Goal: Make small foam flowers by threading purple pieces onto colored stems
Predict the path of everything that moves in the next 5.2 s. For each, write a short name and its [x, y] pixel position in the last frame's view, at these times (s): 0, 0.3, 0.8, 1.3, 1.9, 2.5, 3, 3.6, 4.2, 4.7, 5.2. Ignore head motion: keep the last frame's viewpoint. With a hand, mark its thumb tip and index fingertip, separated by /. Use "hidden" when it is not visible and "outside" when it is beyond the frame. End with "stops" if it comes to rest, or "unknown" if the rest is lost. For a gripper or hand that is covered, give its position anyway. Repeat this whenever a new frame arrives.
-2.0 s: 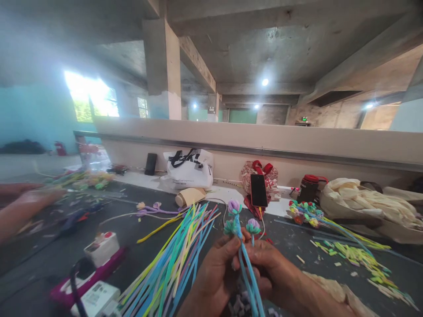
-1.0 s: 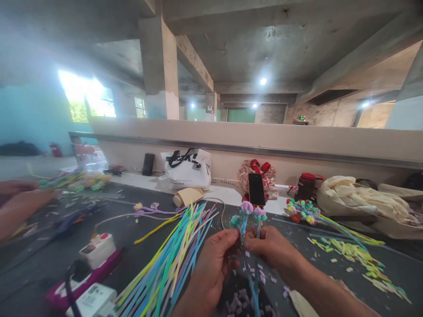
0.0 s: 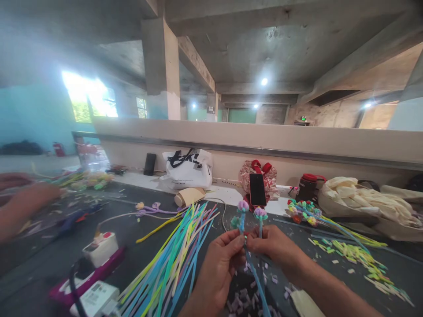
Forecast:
purple and green flower sprig with blue stems: [245, 237] [243, 238] [242, 239] [235, 230] [232, 226] [231, 225] [231, 226] [234, 226] [236, 229] [238, 233] [243, 235]
left hand: [245, 238]/[246, 237] [242, 235]/[243, 237] [239, 232]/[238, 235] [237, 230]/[234, 232] [235, 228]/[232, 228] [235, 228]/[232, 230] [236, 229]/[232, 233] [238, 230]/[234, 235] [241, 231]/[237, 235] [243, 236]/[238, 236] [243, 239]/[241, 239]
right hand: [247, 247]/[251, 255] [259, 240]/[254, 240] [259, 240]/[250, 239] [240, 227]/[245, 233] [240, 223]/[240, 227] [237, 230]/[237, 237] [236, 232]/[243, 243] [240, 232]/[239, 236] [242, 231]/[242, 234] [245, 239]/[244, 244] [251, 247]/[244, 249]

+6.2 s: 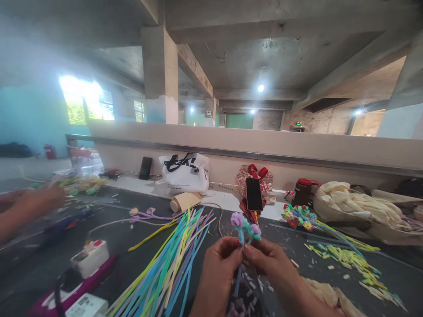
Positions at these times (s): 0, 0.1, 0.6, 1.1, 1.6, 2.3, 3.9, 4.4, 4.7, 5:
purple and green flower sprig with blue stems: [243, 243] [242, 243] [234, 239] [252, 245] [254, 257] [247, 251] [308, 252] [310, 250] [311, 250] [311, 254]
left hand: [247, 247]/[243, 244] [248, 247]/[243, 244] [241, 241]/[234, 241] [239, 244]/[236, 230] [247, 255]/[247, 244] [247, 249]/[246, 255] [309, 265]/[303, 262] unknown
right hand: [247, 248]/[242, 252] [244, 246]/[240, 249] [239, 242]/[242, 249] [253, 250]/[255, 256] [259, 269]/[264, 275] [252, 260]/[260, 271] [313, 254]/[307, 262] [315, 251]/[312, 259] [317, 253]/[313, 257] [320, 257]/[313, 259]

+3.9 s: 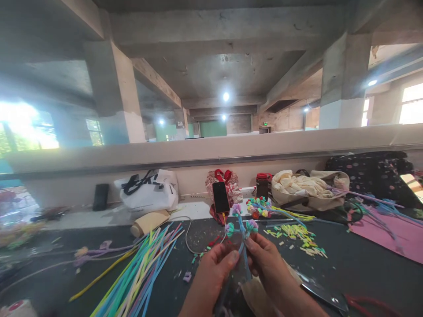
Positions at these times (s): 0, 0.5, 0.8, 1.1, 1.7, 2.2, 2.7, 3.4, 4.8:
purple and green flower sprig with blue stems: [243, 239] [248, 237] [248, 236] [246, 240] [238, 251] [237, 252] [231, 254] [235, 252] [236, 258]
right hand: [246, 239]/[245, 248] [250, 236]/[250, 243] [250, 237]/[250, 242] [250, 240]/[249, 244] [242, 253]/[243, 255] [241, 249]/[242, 254] [238, 258]/[237, 261] [240, 258]/[240, 260] [239, 257]/[237, 254]

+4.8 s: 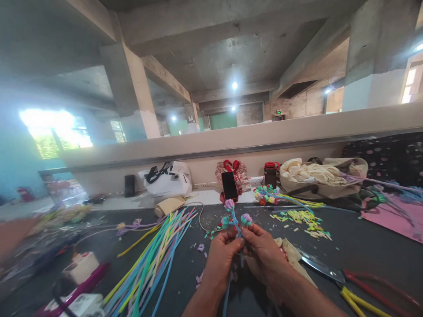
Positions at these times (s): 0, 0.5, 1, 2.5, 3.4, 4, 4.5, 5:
left hand: [248, 239]/[245, 235] [243, 234]/[241, 240] [244, 238]/[244, 243] [242, 239]/[246, 242] [241, 244]/[238, 249] [238, 235]/[242, 244] [239, 239]/[247, 247] [242, 245]/[243, 254]
right hand: [241, 231]/[240, 229] [240, 232]/[238, 232] [241, 229]/[242, 237] [243, 231]/[241, 238] [238, 238]/[237, 240] [243, 231]/[242, 237] [242, 232]/[242, 239] [241, 235]/[245, 244]

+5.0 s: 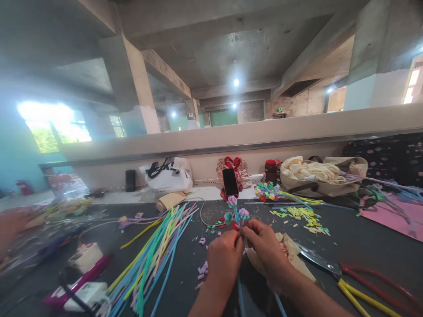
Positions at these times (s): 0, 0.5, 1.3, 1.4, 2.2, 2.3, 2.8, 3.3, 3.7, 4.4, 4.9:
purple and green flower sprig with blue stems: [239, 226] [237, 228] [233, 227] [234, 227] [234, 226] [231, 227] [231, 228] [230, 227] [227, 225] [226, 224] [230, 225]
left hand: [243, 238]/[245, 247] [239, 231]/[239, 230] [237, 229]/[236, 232] [239, 230]/[238, 232] [239, 227]/[237, 232] [235, 226]/[234, 232] [232, 226]/[230, 233] [233, 227]/[231, 234] [230, 224]/[227, 226] [227, 223]/[227, 226] [234, 226]/[234, 229]
right hand: [242, 229]/[246, 237] [240, 230]/[244, 240] [238, 235]/[239, 237] [240, 232]/[240, 235] [241, 227]/[240, 234] [240, 227]/[239, 237] [237, 237]/[240, 243] [242, 233]/[242, 241] [233, 251]/[228, 253] [237, 231]/[236, 238] [234, 238]/[238, 247]

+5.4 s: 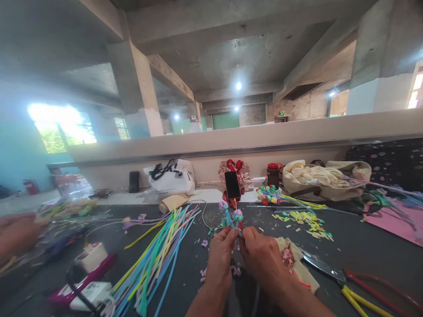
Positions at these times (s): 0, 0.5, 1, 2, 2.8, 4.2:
left hand: [240, 230]/[239, 231] [241, 232]/[242, 233] [238, 233]/[239, 235] [242, 237]/[245, 237] [246, 235]/[247, 241] [236, 232]/[236, 238]
right hand: [244, 238]/[243, 244] [240, 236]/[244, 245] [240, 241]/[240, 244] [243, 237]/[242, 233] [243, 236]/[243, 235] [238, 240]/[242, 246]

